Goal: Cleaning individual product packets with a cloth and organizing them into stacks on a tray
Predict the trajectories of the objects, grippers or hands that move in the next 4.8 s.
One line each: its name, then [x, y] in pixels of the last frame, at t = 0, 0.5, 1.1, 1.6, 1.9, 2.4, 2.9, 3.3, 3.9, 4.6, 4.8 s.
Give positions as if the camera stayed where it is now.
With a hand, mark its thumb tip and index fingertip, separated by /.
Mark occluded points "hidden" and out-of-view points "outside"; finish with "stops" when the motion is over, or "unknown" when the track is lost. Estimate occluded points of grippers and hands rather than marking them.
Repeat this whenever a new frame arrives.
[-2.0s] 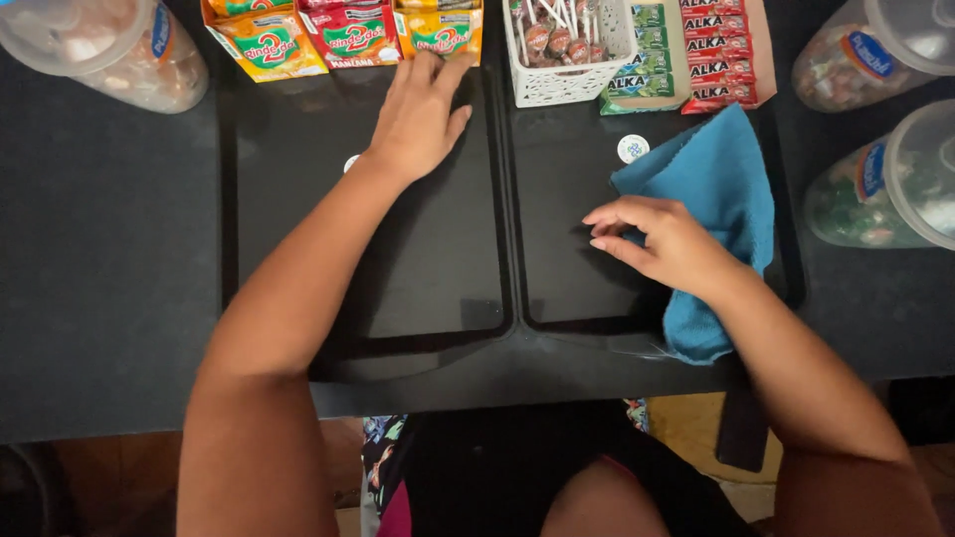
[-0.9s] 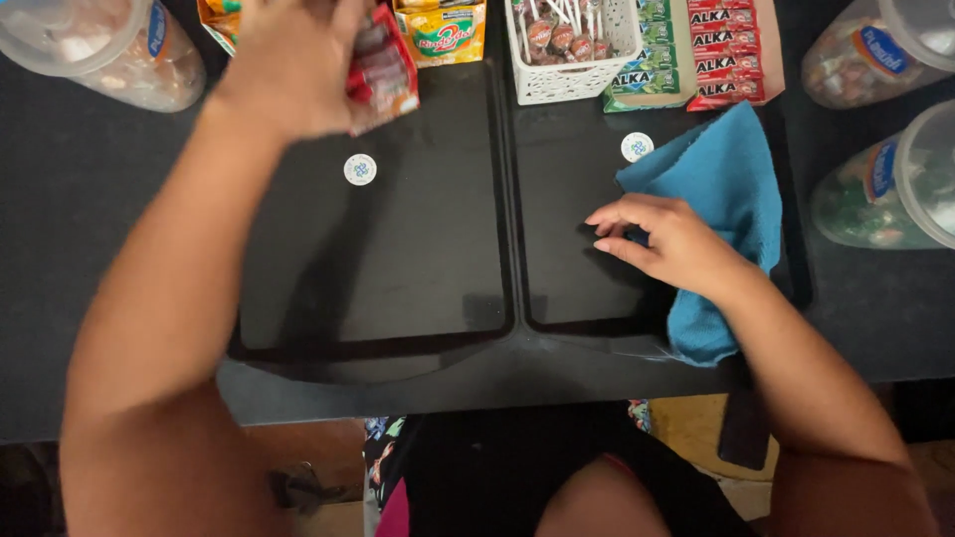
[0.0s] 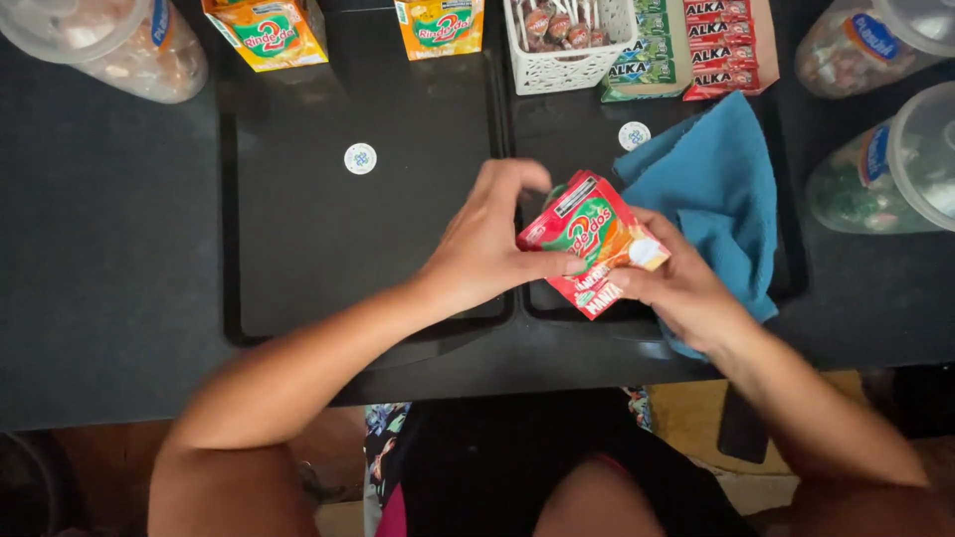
red drink powder packet: hidden [507, 198] [461, 177] [461, 177] [461, 177] hidden hidden hidden hidden hidden hidden
red drink powder packet: hidden hidden [566, 234] [498, 158] [459, 146] [447, 122] stops
red drink powder packet: hidden hidden hidden [573, 236] [576, 231] [578, 230] [570, 235] [467, 173] [393, 156] stops
red drink powder packet: hidden hidden hidden hidden hidden hidden hidden [579, 235] [576, 238] [442, 194] [396, 164]
left hand: [578, 270]/[548, 185] [497, 207]/[506, 212] [526, 199]/[503, 177] [484, 156]/[472, 163] [442, 138]/[433, 125] [565, 233]/[547, 223] [562, 245]/[545, 226] [442, 170]/[441, 160] [571, 238]/[551, 226] [451, 173]/[447, 142] [554, 242]/[534, 223]

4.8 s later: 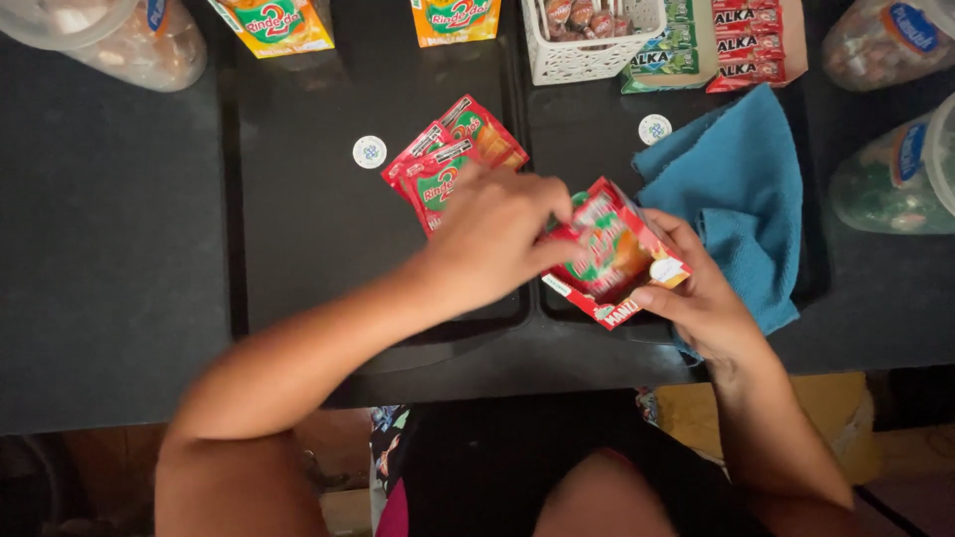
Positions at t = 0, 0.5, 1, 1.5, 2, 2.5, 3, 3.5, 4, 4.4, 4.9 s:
red cardboard display box: [618, 255] [620, 256] [620, 249] [619, 250] [620, 255] [627, 247] [623, 252] [630, 247] [645, 225] [607, 173] [539, 184]
blue cloth: [734, 198] [734, 198] [734, 198] [734, 198] [734, 198] [734, 198] [734, 198] [734, 198] [734, 198] [734, 198] [707, 226]
red drink powder packet: [480, 134] [480, 134] [480, 134] [429, 88] stops
red drink powder packet: [413, 161] [413, 161] [387, 155] [373, 152] [392, 143] stops
red drink powder packet: [600, 242] [590, 222] [483, 154] [472, 125] [476, 108] stops
red drink powder packet: hidden hidden [616, 243] [615, 244] [615, 245] [554, 161] [430, 176] stops
red drink powder packet: hidden hidden hidden hidden hidden hidden [613, 235] [601, 214] [484, 143] stops
left hand: [576, 245]/[556, 225] [554, 217]/[552, 214] [494, 178]/[444, 86] [479, 160]/[477, 106] [589, 238]/[569, 217] [510, 163]/[512, 167] [583, 221]/[567, 206] [565, 208]/[558, 215] [499, 197]/[494, 127] [579, 253]/[525, 170] [470, 196]/[457, 152]
right hand: [629, 300]/[640, 218] [632, 298]/[644, 216] [645, 285]/[646, 213] [645, 288]/[647, 214] [633, 305]/[646, 218] [647, 285]/[658, 210] [645, 298]/[648, 215] [644, 289]/[657, 211] [667, 277]/[679, 200] [595, 273]/[659, 181] [711, 263]/[720, 238]

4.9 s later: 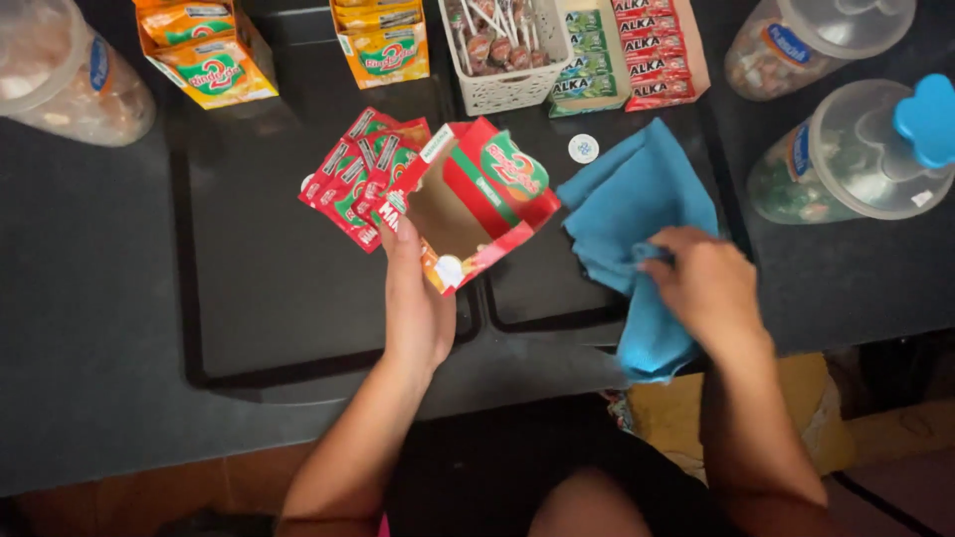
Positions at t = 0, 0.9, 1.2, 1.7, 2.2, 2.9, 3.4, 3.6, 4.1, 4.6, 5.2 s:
red cardboard display box: [472, 203] [515, 268] [523, 251] [484, 236] [476, 240] [494, 245] [508, 233] [513, 228] [473, 238] [510, 267] [505, 256]
blue cloth: [645, 231] [588, 221] [583, 211] [541, 224] [557, 239] [588, 236] [567, 236] [564, 251] stops
left hand: [403, 218]/[395, 179] [498, 325]/[476, 211] [457, 249]/[476, 192] [389, 234]/[453, 173] [368, 238]/[423, 186] [459, 260]/[446, 172] [584, 347]/[497, 211] [591, 306]/[457, 191] [401, 269]/[408, 176] [426, 271]/[474, 211] [423, 263]/[470, 207]
right hand: [650, 265]/[656, 241] [536, 314]/[536, 284] [489, 303]/[499, 225] [488, 315]/[470, 288] [529, 342]/[510, 323] [639, 249]/[643, 244] [548, 360]/[538, 240] [576, 356]/[552, 298] [572, 324]/[555, 291] [496, 333]/[476, 308] [483, 335]/[471, 293]

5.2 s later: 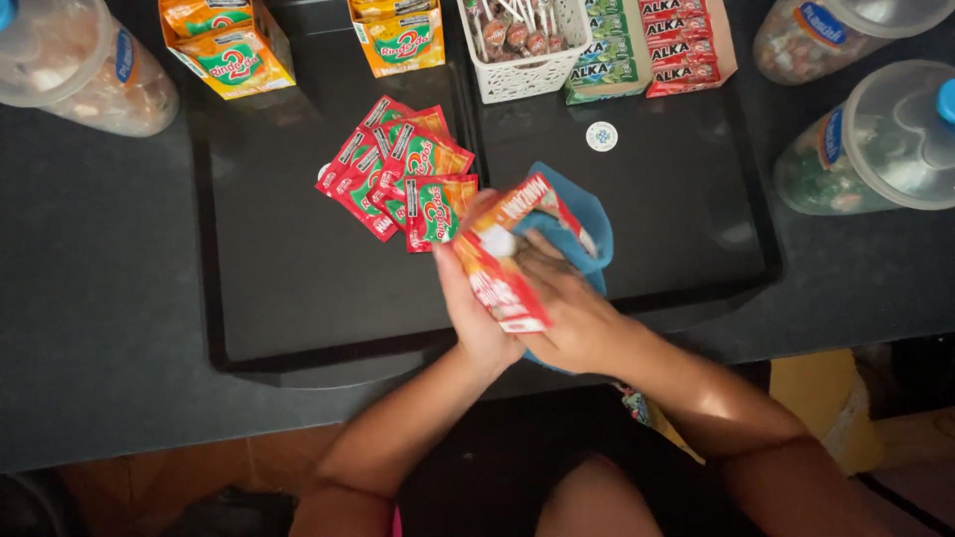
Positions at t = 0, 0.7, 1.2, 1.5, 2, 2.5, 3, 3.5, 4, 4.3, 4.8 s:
red cardboard display box: [518, 248] [467, 230] [582, 172] [551, 165] [559, 208] stops
blue cloth: [575, 236] [682, 202] [701, 192] [701, 192] [701, 192] [701, 209] [754, 228] [724, 230] [685, 220] [697, 252] [684, 258]
red drink powder packet: [439, 210] [439, 210] [439, 210] [439, 210] [440, 215] [461, 219] [509, 218] [607, 236] [685, 251] [728, 232] [710, 243]
left hand: [436, 254]/[483, 198] [384, 245]/[419, 180] [580, 265]/[489, 178] [494, 261]/[462, 186] [478, 258]/[433, 201] [452, 233]/[451, 224] [508, 227]/[484, 172] [626, 235]/[644, 210] [674, 282]/[644, 220] [748, 361]/[735, 229] [729, 366]/[732, 226]
right hand: [495, 326]/[483, 284] [711, 228]/[665, 205] [619, 218]/[623, 137] [587, 204]/[593, 143] [644, 234]/[661, 149] [745, 218]/[736, 237] [848, 269]/[822, 231] [610, 345]/[648, 223] [688, 256]/[698, 238] [746, 288]/[732, 234] [711, 289]/[695, 239]

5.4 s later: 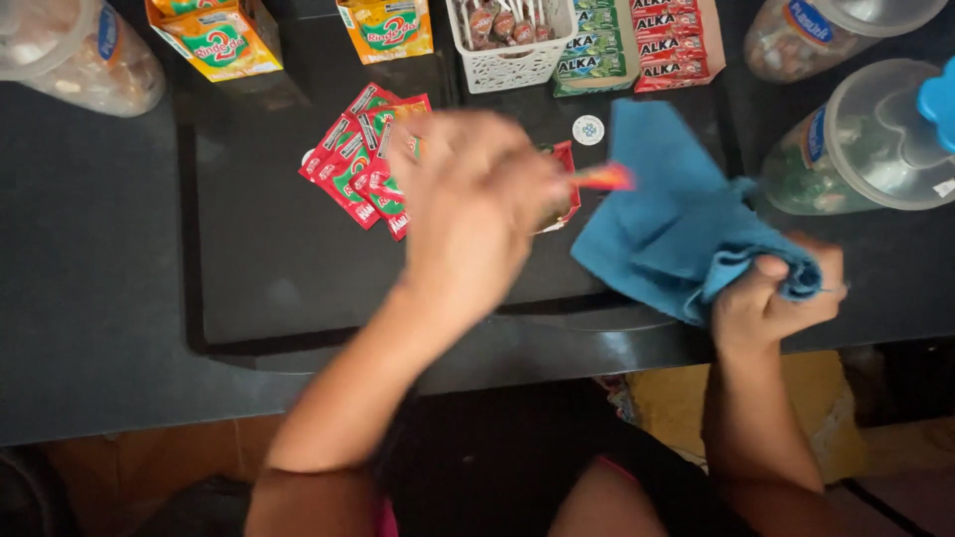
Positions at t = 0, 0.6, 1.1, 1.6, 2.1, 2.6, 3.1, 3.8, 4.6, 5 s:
blue cloth: [683, 224] [667, 194] [672, 204] [690, 212] [731, 218] [660, 194] [660, 200] [690, 210] [693, 207] [661, 193]
red drink powder packet: [391, 158] [391, 158] [425, 167] [390, 142] [588, 193] [682, 254] [692, 232] [724, 245] [552, 188] [536, 161]
red drink powder packet: [597, 179] [528, 175] [528, 175] [528, 175] [528, 175] [528, 175] [528, 175] [528, 175] hidden hidden
left hand: [563, 172]/[554, 186] [507, 170]/[541, 95] [419, 191]/[407, 127] [395, 149]/[377, 143] [564, 226]/[567, 186] [683, 307]/[693, 227] [701, 360]/[708, 255] [681, 265]/[680, 209] [525, 168]/[524, 155] [525, 177]/[503, 151]
right hand: [765, 265]/[767, 253] [671, 248]/[725, 190] [742, 242]/[709, 216] [828, 238]/[786, 182] [815, 293]/[838, 222] [717, 263]/[715, 152] [760, 284]/[734, 267] [763, 264]/[761, 216] [765, 254]/[771, 232] [672, 252]/[682, 235]

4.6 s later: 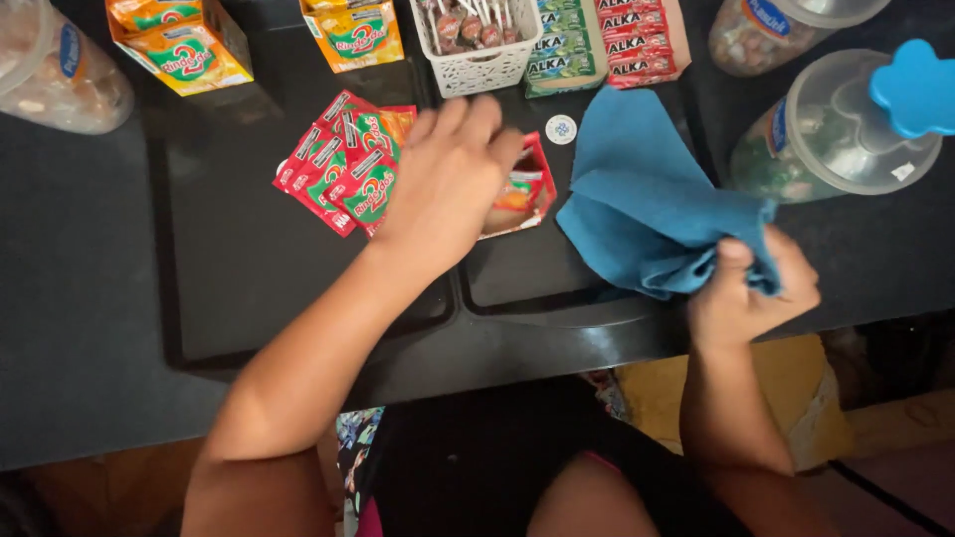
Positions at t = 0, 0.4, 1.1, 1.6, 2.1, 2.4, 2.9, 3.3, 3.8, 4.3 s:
blue cloth: [657, 201] [629, 189] [631, 187] [653, 190] [658, 189] [652, 186] [641, 187] [609, 171] [611, 170] [619, 179]
red drink powder packet: [369, 194] [369, 194] [386, 204] [380, 237] [432, 208] [394, 210] [539, 202] [588, 225] [626, 233] [656, 211]
red drink powder packet: [518, 189] [504, 163] [494, 160] stops
left hand: [496, 170]/[494, 157] [498, 180]/[474, 155] [395, 196]/[360, 145] [373, 204]/[405, 194] [409, 196]/[418, 182] [359, 207]/[360, 170] [541, 221]/[531, 171] [558, 248]/[589, 181] [618, 242]/[622, 216] [706, 349]/[699, 220]
right hand: [733, 244]/[739, 222] [646, 247]/[655, 229] [672, 202]/[662, 218] [748, 212]/[721, 209] [776, 205]/[734, 204] [763, 204]/[724, 202] [660, 274]/[670, 208] [571, 290]/[618, 146] [618, 257]/[664, 200] [759, 229]/[676, 193]

